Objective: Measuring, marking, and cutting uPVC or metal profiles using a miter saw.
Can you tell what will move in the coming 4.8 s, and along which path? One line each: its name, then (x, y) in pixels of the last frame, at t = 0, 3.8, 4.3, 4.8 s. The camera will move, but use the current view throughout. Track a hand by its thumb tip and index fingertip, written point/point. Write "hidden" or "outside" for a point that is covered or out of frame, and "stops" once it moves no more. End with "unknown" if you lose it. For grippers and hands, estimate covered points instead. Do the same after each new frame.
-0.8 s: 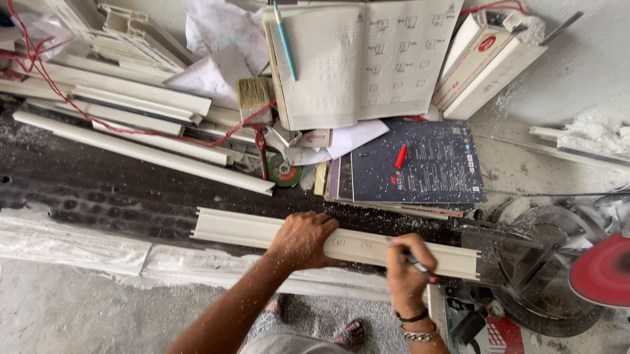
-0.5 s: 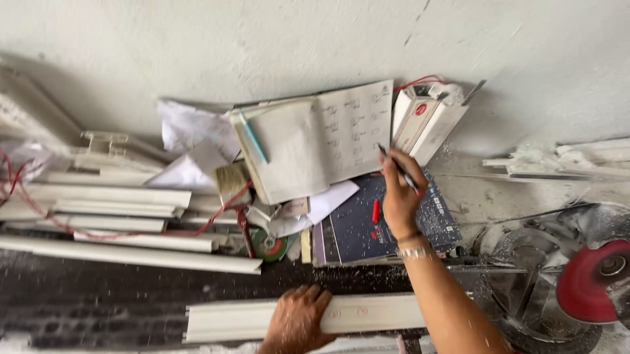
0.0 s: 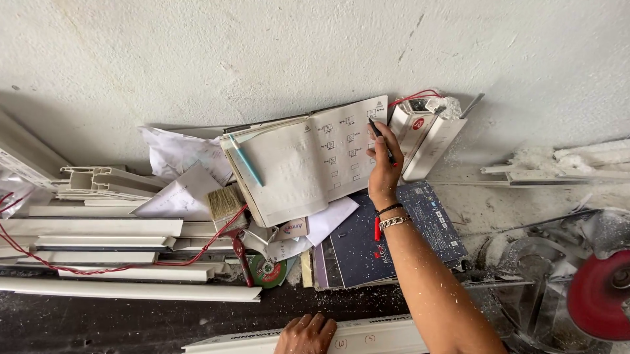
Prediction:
black marker with red end: (382, 142) outside outside outside
right hand: (383, 137)/(378, 124) outside outside outside

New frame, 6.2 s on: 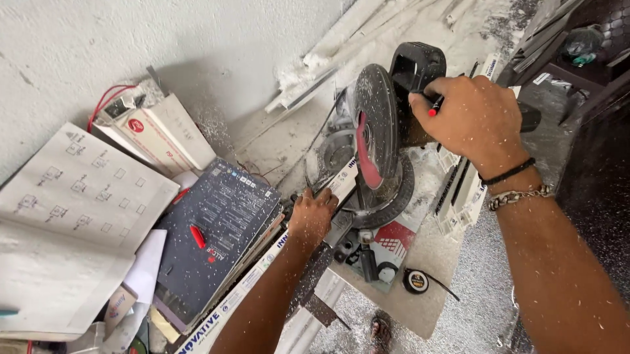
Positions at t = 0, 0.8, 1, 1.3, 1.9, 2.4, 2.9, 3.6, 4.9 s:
white uPVC profile: (279, 246) (288, 237) (288, 237) (287, 237) (281, 244) (276, 250) stops
black marker with red end: (438, 103) (437, 106) (438, 107) (437, 107) (435, 111) (434, 124) (434, 126) (434, 129) (432, 139)
miter saw with red blade guard: (378, 124) (379, 130) (380, 130) (380, 130) (377, 130) (374, 138) (374, 137) (373, 138) (369, 142)
right hand: (412, 103)/(431, 98) (413, 102)/(434, 93) (413, 107)/(433, 100) (413, 106)/(434, 100) (412, 110)/(430, 104) (412, 120)/(427, 113) (412, 121)/(428, 115) (411, 123)/(427, 116) (410, 131)/(424, 125)

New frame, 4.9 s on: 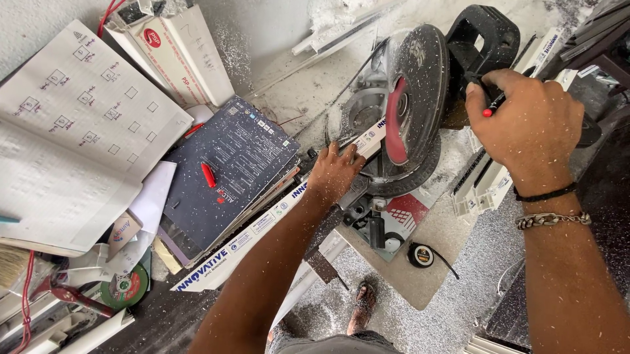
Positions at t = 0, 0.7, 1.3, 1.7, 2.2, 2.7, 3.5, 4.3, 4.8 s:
white uPVC profile: (287, 203) (288, 203) (289, 203) (289, 203) (288, 201) (289, 202) (298, 209) (184, 332) (184, 332)
black marker with red end: (497, 101) (485, 124) (471, 148) (470, 152) (463, 161) (458, 170) hidden (388, 300) (302, 332)
tape measure: (421, 256) (421, 256) (421, 256) (421, 256) (421, 256) (421, 256) (421, 256) (376, 297) (297, 323)
miter saw with red blade guard: (417, 95) (413, 104) (408, 112) (408, 114) (402, 115) (403, 118) (408, 132) stops
left hand: (346, 175)/(360, 159) (345, 175)/(359, 158) (347, 174)/(359, 157) (348, 173)/(359, 156) (349, 172)/(359, 156) (347, 174)/(360, 157) (284, 219)/(283, 200) (220, 349)/(208, 338) outside
right hand: (473, 88)/(490, 83) (465, 104)/(482, 95) (453, 125)/(468, 115) (452, 129)/(468, 120) (447, 138)/(462, 126) (443, 143)/(458, 136) (510, 162)/(520, 155) (371, 294)/(369, 292) (285, 343)/(278, 327)

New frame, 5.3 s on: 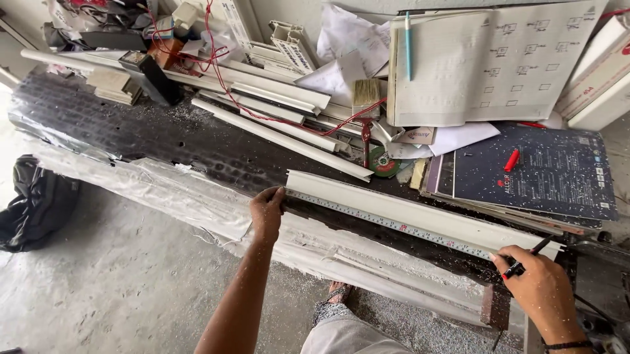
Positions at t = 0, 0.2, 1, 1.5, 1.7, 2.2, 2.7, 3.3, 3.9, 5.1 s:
white uPVC profile: (418, 216) (418, 216) (422, 214) (369, 196) (370, 195) (372, 196) (372, 195) (370, 196) (371, 195) (400, 226)
black marker with red end: (525, 260) (522, 257) (532, 264) (535, 272) (533, 271) (534, 271) (535, 269) (532, 271) (533, 271) outside
tape measure: (509, 264) (506, 262) (517, 266) (520, 277) (520, 274) (521, 274) (520, 273) (520, 273) (522, 274) outside
left hand: (281, 189)/(284, 189) (282, 187)/(285, 186) (376, 217)/(398, 191) (322, 194)/(344, 174) (323, 197)/(345, 174) (323, 196)/(346, 174) (320, 198)/(346, 175) (321, 197)/(346, 174) (325, 200)/(345, 175) (383, 245)/(391, 206)
right hand: (490, 259)/(501, 256) (490, 256)/(501, 254) (505, 259)/(512, 255) (508, 270)/(513, 268) (509, 267)/(514, 267) (513, 267)/(515, 267) (511, 266)/(515, 268) (512, 266)/(515, 266) (512, 267)/(515, 267) outside

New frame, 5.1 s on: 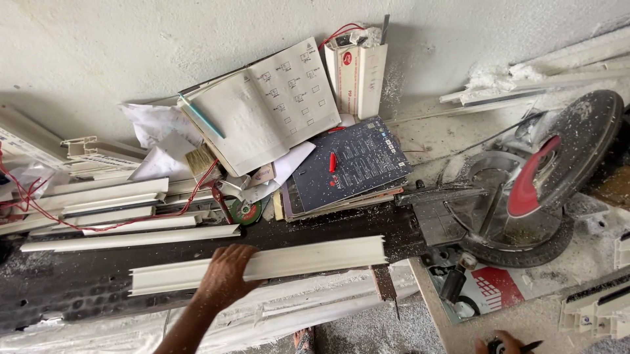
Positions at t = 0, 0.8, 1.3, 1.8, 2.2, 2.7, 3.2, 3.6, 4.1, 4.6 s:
white uPVC profile: (259, 265) (303, 259) stops
black marker with red end: (530, 347) (341, 259) (339, 258) (340, 261) (334, 259) (328, 262) (321, 267) (323, 268) (325, 269) (342, 263)
left hand: (265, 286)/(258, 247) (313, 279)/(293, 249) (312, 276)/(293, 251) (311, 278)/(293, 251) (312, 277)/(292, 250) (311, 275)/(290, 251) (308, 271)/(290, 251) (305, 273)/(290, 250) (311, 270)/(291, 251) (312, 272)/(291, 250)
right hand: (473, 333)/(494, 326) (327, 253)/(324, 249) (326, 254)/(324, 247) (326, 256)/(324, 252) (320, 255)/(318, 248) (315, 257)/(315, 256) (309, 260)/(309, 259) (310, 261)/(311, 260) (315, 261)/(316, 264) (331, 255)/(330, 254)

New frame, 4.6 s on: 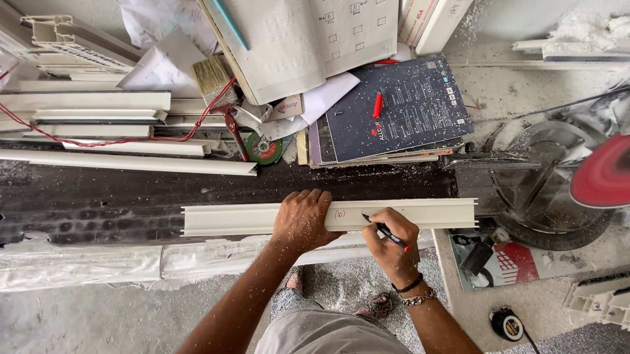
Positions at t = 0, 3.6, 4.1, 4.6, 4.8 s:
white uPVC profile: hidden outside outside (383, 330) (387, 295)
black marker with red end: (386, 232) outside outside outside outside
right hand: (374, 221)/(373, 220) outside outside (420, 350)/(425, 341) (460, 337)/(443, 327)

